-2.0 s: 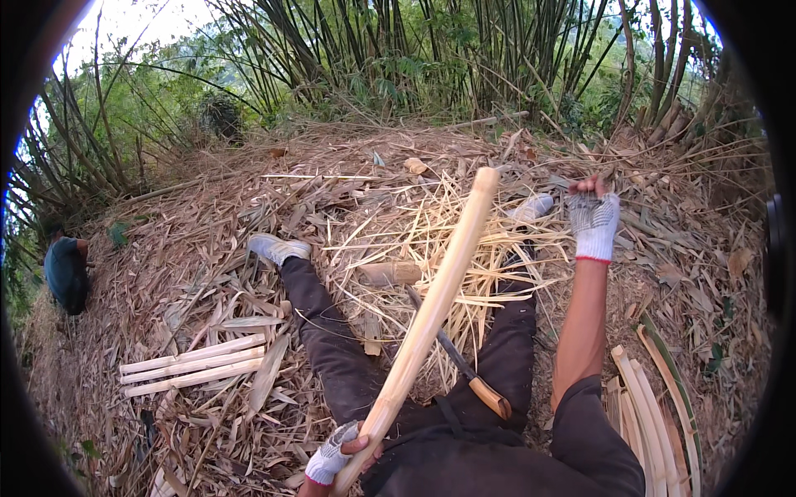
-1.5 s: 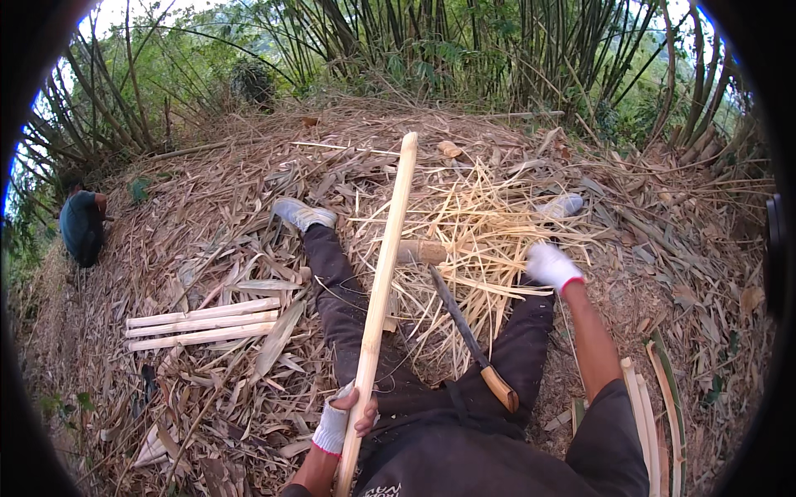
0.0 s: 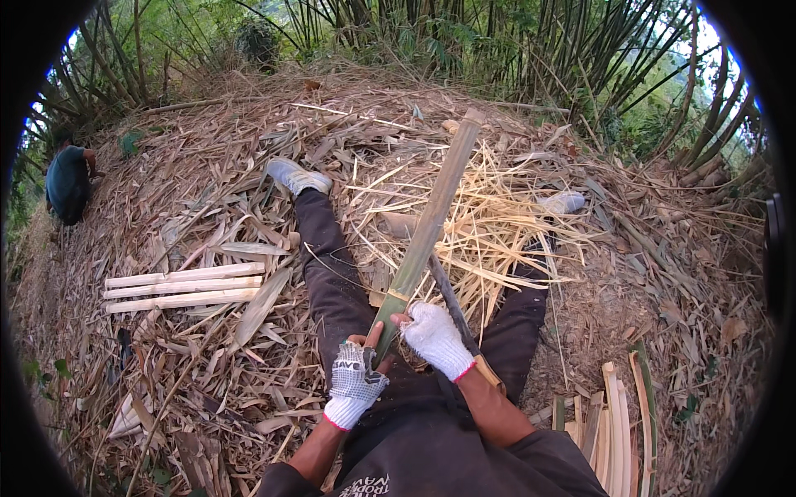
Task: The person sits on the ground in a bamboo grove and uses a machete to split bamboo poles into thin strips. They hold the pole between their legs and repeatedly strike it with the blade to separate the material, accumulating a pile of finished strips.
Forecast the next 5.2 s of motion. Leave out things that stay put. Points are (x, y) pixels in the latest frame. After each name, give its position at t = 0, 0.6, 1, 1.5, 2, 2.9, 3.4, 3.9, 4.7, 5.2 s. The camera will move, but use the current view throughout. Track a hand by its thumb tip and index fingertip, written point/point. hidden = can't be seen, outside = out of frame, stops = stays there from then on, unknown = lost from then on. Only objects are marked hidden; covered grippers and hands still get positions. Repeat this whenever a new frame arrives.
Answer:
long bamboo slat with green skin: (408, 276) (419, 280) (419, 284) (428, 291) (423, 297) (369, 340) (366, 335) (363, 320) (365, 319) (368, 314)
machete with wooden handle: (463, 328) (463, 328) (463, 328) (463, 328) (464, 326) (466, 322) (466, 275) (459, 240) (440, 252) (454, 249)
left hand: (390, 362)/(375, 324) (398, 370)/(371, 332) (392, 370)/(368, 334) (401, 371)/(375, 333) (398, 345)/(396, 354) (356, 385)/(357, 386) (350, 357)/(354, 367) (343, 344)/(346, 359) (348, 347)/(346, 361) (350, 340)/(351, 356)
right hand: (394, 317)/(407, 321) (453, 248)/(457, 253) (466, 252)/(465, 263) (451, 260)/(448, 263) (438, 284)/(435, 290) (473, 351)/(474, 345) (476, 304)/(483, 300) (469, 264)/(473, 264) (462, 265)/(465, 263) (470, 272)/(474, 271)

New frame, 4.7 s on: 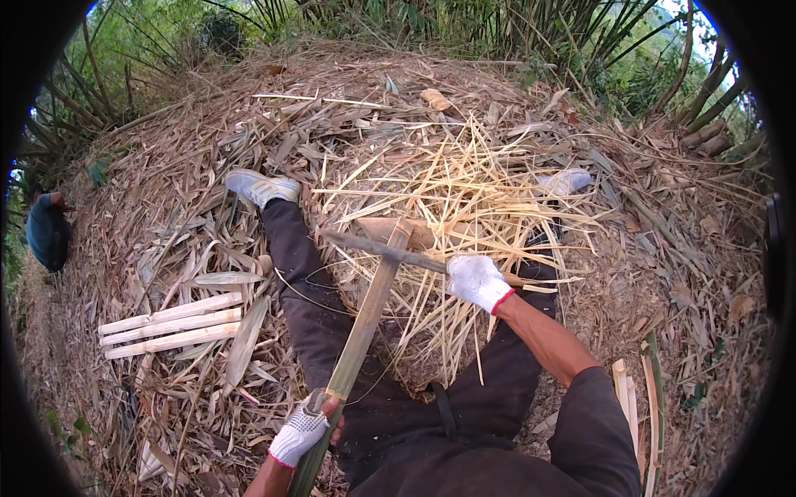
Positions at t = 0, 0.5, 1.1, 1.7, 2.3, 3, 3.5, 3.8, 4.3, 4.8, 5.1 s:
long bamboo slat with green skin: (351, 360) (353, 358) (354, 356) (353, 353) (355, 355) (359, 360) (308, 336) (243, 270) (243, 248) (214, 284) (228, 312)
machete with wooden handle: (429, 263) (446, 258) (453, 257) (451, 263) (444, 277) (485, 253) (481, 335) stops
left hand: (336, 397)/(338, 407) (336, 393)/(341, 405) (336, 391)/(341, 401) (332, 389)/(344, 399) (337, 390)/(348, 400) (337, 379)/(357, 392) (297, 308)/(319, 313) (225, 209)/(251, 218) (219, 175)/(240, 182) (146, 253)/(161, 251) (167, 298)/(179, 296)
right hand: (456, 275)/(460, 270) (467, 281)/(471, 278) (474, 282)/(479, 279) (478, 282)/(484, 279) (479, 288)/(484, 283) (496, 262)/(503, 261) (496, 337)/(493, 337) (498, 332)/(491, 329) (498, 331)/(491, 328) (492, 335)/(488, 330) (490, 343)/(487, 332)

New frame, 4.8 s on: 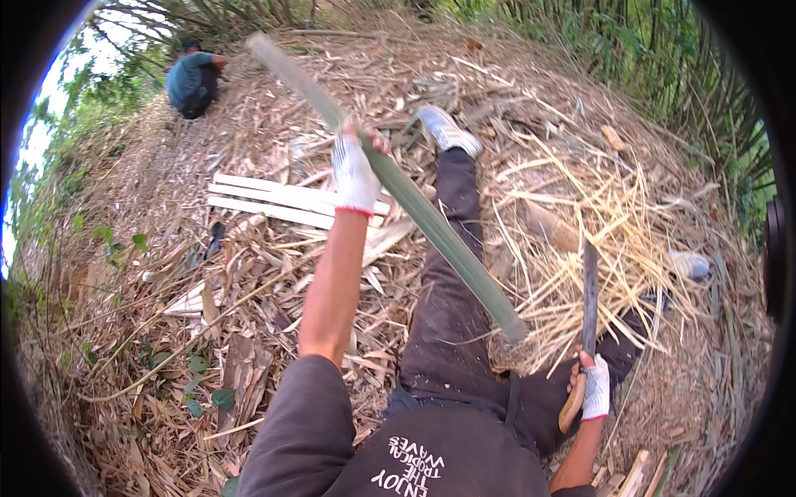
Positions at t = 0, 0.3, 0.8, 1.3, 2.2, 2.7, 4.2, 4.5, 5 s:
long bamboo slat with green skin: (393, 179) (381, 213) (467, 231) (505, 250) (504, 257) (509, 268) stops
machete with wooden handle: (590, 333) (588, 332) (618, 333) (562, 331) (488, 329) (472, 360) (471, 357) (467, 363) (472, 352)
left hand: (345, 122)/(357, 129) (332, 172)/(343, 177) (440, 157)/(454, 164) (501, 164)/(516, 177) (495, 224)/(521, 235) (500, 235)/(530, 244) (501, 238)/(525, 250) stops
right hand: (583, 353)/(579, 350) (578, 358)/(578, 350) (579, 381)/(585, 365) (504, 425)/(527, 389) (540, 413)/(549, 377) (529, 422)/(535, 395) (529, 415)/(537, 398) (530, 416)/(539, 399) (533, 409)/(541, 390)

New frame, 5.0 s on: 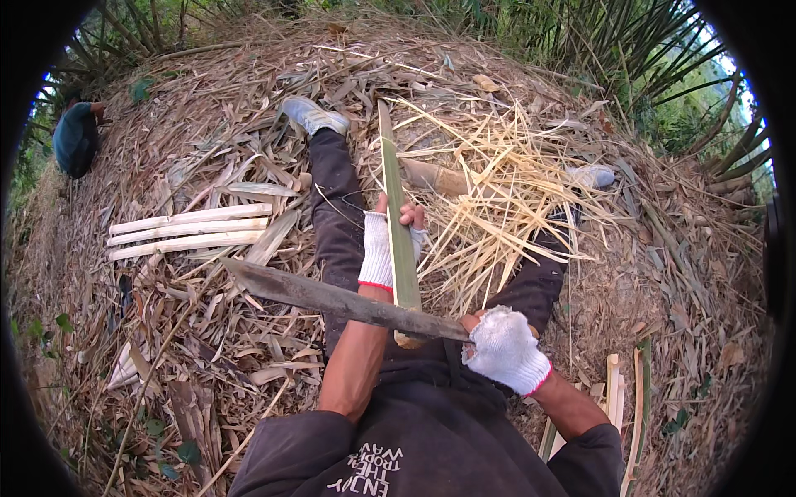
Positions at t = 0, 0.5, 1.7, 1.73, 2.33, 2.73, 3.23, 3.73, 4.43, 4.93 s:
long bamboo slat with green skin: (398, 219) (401, 220) (391, 213) (389, 213) (392, 212) (396, 218) (378, 211) (297, 238) (308, 276) (317, 222)
machete with wooden handle: (386, 314) (403, 295) (381, 335) (373, 342) (383, 332) (413, 289) (475, 266) (512, 271) (478, 275) (481, 265)
left hand: (380, 193)/(404, 201) (383, 195)/(406, 206) (376, 196)/(404, 194) (374, 197)/(403, 194) (376, 197)/(403, 196) (380, 201)/(408, 203) (375, 214)/(389, 220) (226, 370)/(217, 346) (309, 261)/(295, 233) (399, 199)/(390, 208)
right hand: (471, 352)/(472, 330) (476, 339)/(480, 322) (465, 357)/(467, 341) (465, 355)/(467, 341) (465, 352)/(470, 340) (468, 344)/(475, 334) (483, 310)/(491, 315) (503, 303)/(499, 311) (469, 299)/(469, 301) (473, 294)/(472, 294)

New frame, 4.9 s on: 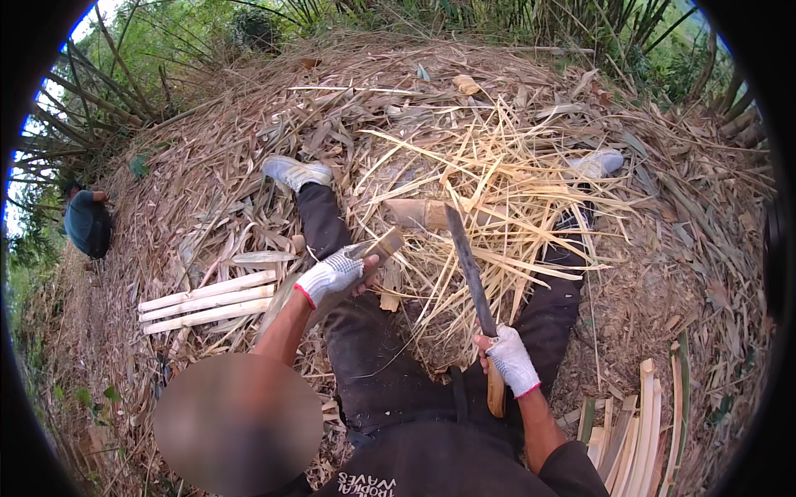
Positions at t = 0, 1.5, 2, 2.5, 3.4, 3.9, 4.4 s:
long bamboo slat with green skin: (305, 298) (315, 260) (310, 262) (313, 260) stops
machete with wooden handle: (481, 304) (454, 241) (436, 225) (438, 232) (436, 220) (435, 221) (441, 231)
left hand: (380, 257)/(376, 265) (408, 224)/(385, 228) stops
right hand: (475, 339)/(477, 335) (457, 268)/(461, 266) (442, 244)/(452, 257) (442, 244)/(450, 252) (437, 240)/(444, 246) (439, 242)/(446, 249) (441, 245)/(448, 253)

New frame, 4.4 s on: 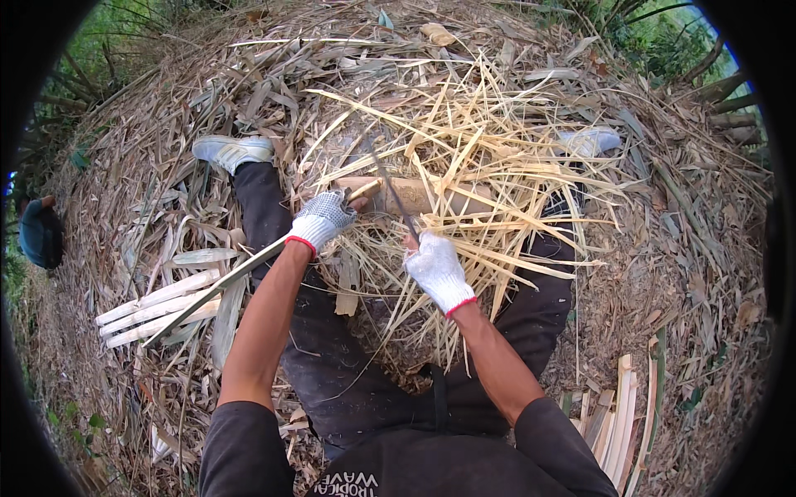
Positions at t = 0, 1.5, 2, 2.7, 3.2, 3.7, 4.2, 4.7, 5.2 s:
machete with wooden handle: (408, 221) (410, 229) (402, 220) (407, 229) (405, 227) (407, 228) (399, 204) (403, 211) (404, 227)
left hand: (363, 202)/(338, 211) (360, 205)/(337, 210) (358, 206)/(337, 206) (358, 204)/(338, 208) (367, 211)/(341, 208) (359, 213)/(345, 198) stops

